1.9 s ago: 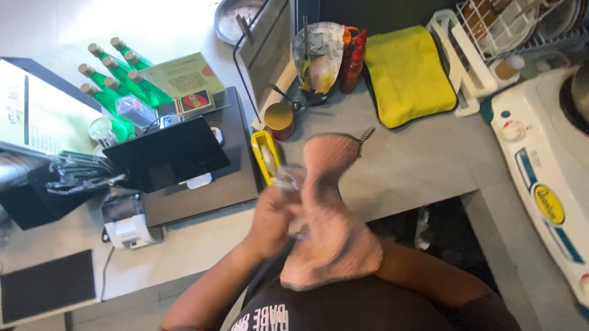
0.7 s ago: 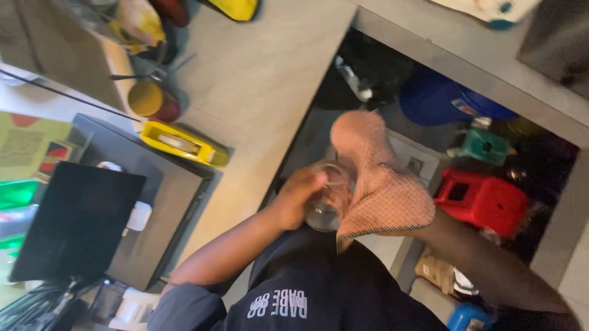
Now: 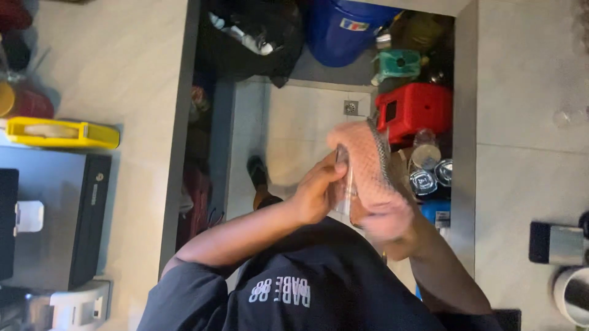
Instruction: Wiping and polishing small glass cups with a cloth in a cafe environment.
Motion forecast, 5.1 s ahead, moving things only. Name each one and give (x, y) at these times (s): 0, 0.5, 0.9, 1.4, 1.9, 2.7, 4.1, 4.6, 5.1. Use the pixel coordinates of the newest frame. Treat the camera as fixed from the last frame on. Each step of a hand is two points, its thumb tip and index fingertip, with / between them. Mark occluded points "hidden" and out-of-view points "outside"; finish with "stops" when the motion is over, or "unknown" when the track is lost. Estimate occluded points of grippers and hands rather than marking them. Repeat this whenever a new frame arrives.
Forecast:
small clear glass cup: (346, 179) (303, 153) (213, 141) (51, 71) (31, 71) (104, 54) (72, 34) (81, 80) (90, 130)
pink textured cloth: (373, 179) (322, 191) (221, 152) (89, 75) (48, 35) (119, 38) (106, 17) (106, 72) (121, 96)
left hand: (330, 162)/(357, 151) (320, 182)/(326, 153) (230, 155)/(240, 138) (19, 80)/(38, 41) (75, 64)/outside (76, 48)/(86, 57) (48, 27)/(69, 39) (60, 81)/(55, 93) (101, 118)/(64, 123)
right hand: (334, 250)/(334, 180) (319, 203)/(329, 151) (232, 161)/(228, 108) (94, 86)/(66, 53) (0, 35)/outside (95, 40)/(71, 34) (109, 58)/(92, 53) (96, 112)/(86, 108) (86, 125)/(77, 107)

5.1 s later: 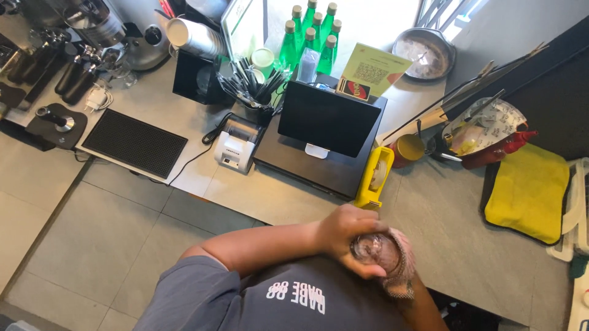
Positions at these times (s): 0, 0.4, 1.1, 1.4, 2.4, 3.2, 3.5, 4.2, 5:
small clear glass cup: (373, 251) (377, 250) (436, 244) (446, 243) (399, 205) (343, 228) (350, 224) hidden hidden
pink textured cloth: (396, 259) (393, 255) (468, 256) (457, 258) (459, 248) (371, 250) (362, 238) (445, 275) (467, 258)
left hand: (381, 270)/(382, 230) (375, 256)/(376, 236) (451, 270)/(440, 230) (458, 262)/(442, 227) (416, 230)/(407, 196) (342, 240)/(350, 219) (355, 237)/(359, 214) (414, 232)/(422, 223) (414, 232)/(419, 213)
right hand: (375, 222)/(392, 217) (357, 238)/(368, 228) (451, 244)/(451, 230) (459, 248)/(456, 238) (416, 252)/(414, 236) (351, 255)/(347, 226) (344, 249)/(362, 203) (432, 260)/(438, 228) (463, 282)/(477, 244)

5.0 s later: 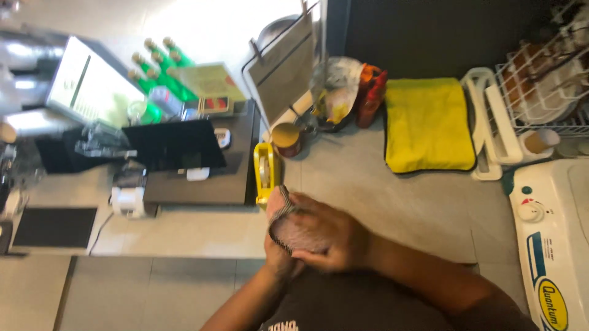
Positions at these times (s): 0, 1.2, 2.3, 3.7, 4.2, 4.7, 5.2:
small clear glass cup: hidden hidden hidden (285, 200) (204, 202) (208, 214) (247, 204)
pink textured cloth: (296, 228) (164, 214) (216, 217) (337, 246) (290, 237) (274, 219) (315, 231)
left hand: (274, 217)/(293, 195) (192, 220)/(212, 186) (255, 210)/(251, 181) (282, 212)/(294, 187) (192, 195)/(216, 179) (212, 232)/(220, 199) (250, 209)/(255, 192)
right hand: (302, 252)/(298, 212) (167, 267)/(141, 235) (242, 226)/(248, 185) (316, 238)/(310, 218) (261, 213)/(267, 197) (238, 234)/(246, 207) (279, 242)/(283, 211)

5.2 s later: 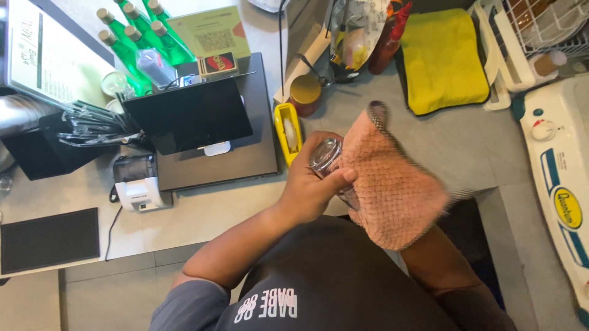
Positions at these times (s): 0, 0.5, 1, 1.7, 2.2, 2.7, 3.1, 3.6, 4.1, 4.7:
small clear glass cup: (335, 167) (390, 174) (398, 203) outside outside outside (355, 313) (317, 237) (265, 219) hidden
pink textured cloth: (391, 186) (439, 166) (432, 237) outside outside outside outside (358, 269) (281, 209) (285, 224)
left hand: (346, 171)/(337, 153) (392, 166)/(384, 161) (411, 204)/(404, 200) outside outside outside outside/(369, 329) (318, 267)/(338, 237) (260, 208)/(291, 186) (247, 204)/(253, 172)
right hand: (350, 204)/(349, 171) (396, 174)/(397, 135) (399, 213)/(415, 197) outside outside outside outside/(380, 313) (341, 266)/(346, 231) (299, 265)/(272, 177) (315, 240)/(242, 168)

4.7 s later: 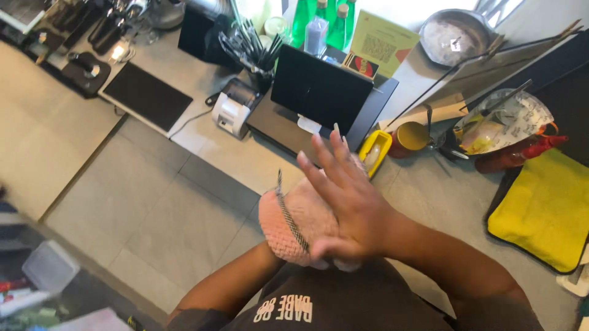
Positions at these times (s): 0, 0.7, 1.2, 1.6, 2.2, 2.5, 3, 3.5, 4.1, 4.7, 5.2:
small clear glass cup: hidden hidden hidden hidden (293, 216) (313, 208) (354, 211) hidden hidden hidden (344, 209)
pink textured cloth: (299, 222) (313, 244) (273, 258) (261, 224) (319, 230) (326, 223) (382, 241) (306, 245) (259, 290) (337, 269) (365, 204)
left hand: (283, 185)/(305, 166) (304, 209)/(327, 185) (275, 228)/(275, 196) (250, 189)/(279, 169) (301, 224)/(307, 199) (327, 191)/(340, 185) (365, 225)/(373, 189) (320, 230)/(330, 207) (319, 263)/(321, 232) (325, 299)/(318, 257) (338, 196)/(340, 189)
right hand: (315, 252)/(306, 157) (328, 247)/(324, 187) (306, 260)/(284, 217) (288, 212)/(282, 170) (295, 237)/(302, 203) (322, 222)/(342, 190) (340, 250)/(369, 217) (318, 242)/(310, 219) (279, 309)/(250, 273) (332, 282)/(319, 254) (337, 222)/(319, 197)

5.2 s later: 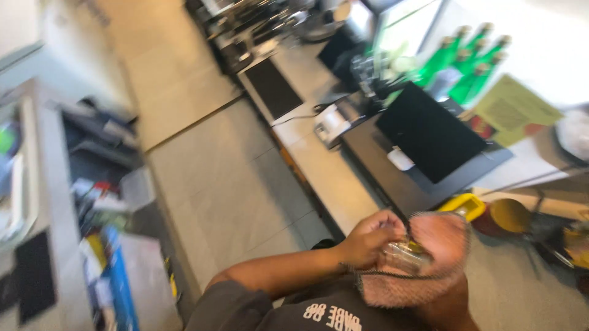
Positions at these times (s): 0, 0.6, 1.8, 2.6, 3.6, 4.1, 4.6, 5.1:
small clear glass cup: (402, 257) (377, 229) hidden hidden hidden hidden hidden hidden
pink textured cloth: (428, 262) (433, 230) (330, 187) (319, 149) (424, 262) (455, 311) (466, 305) (460, 265)
left hand: (401, 241)/(404, 237) (372, 253)/(396, 240) (355, 183)/(368, 192) (339, 127)/(366, 145) (446, 233)/(461, 232) (486, 309)/(505, 273) (525, 325)/(556, 279) (478, 322)/(505, 272)
right hand: (392, 264)/(381, 234) (379, 237)/(412, 206) (363, 185)/(375, 163) (312, 168)/(354, 138) (473, 280)/(520, 247) (476, 316)/(534, 280) (512, 306)/(514, 265) (460, 308)/(500, 262)

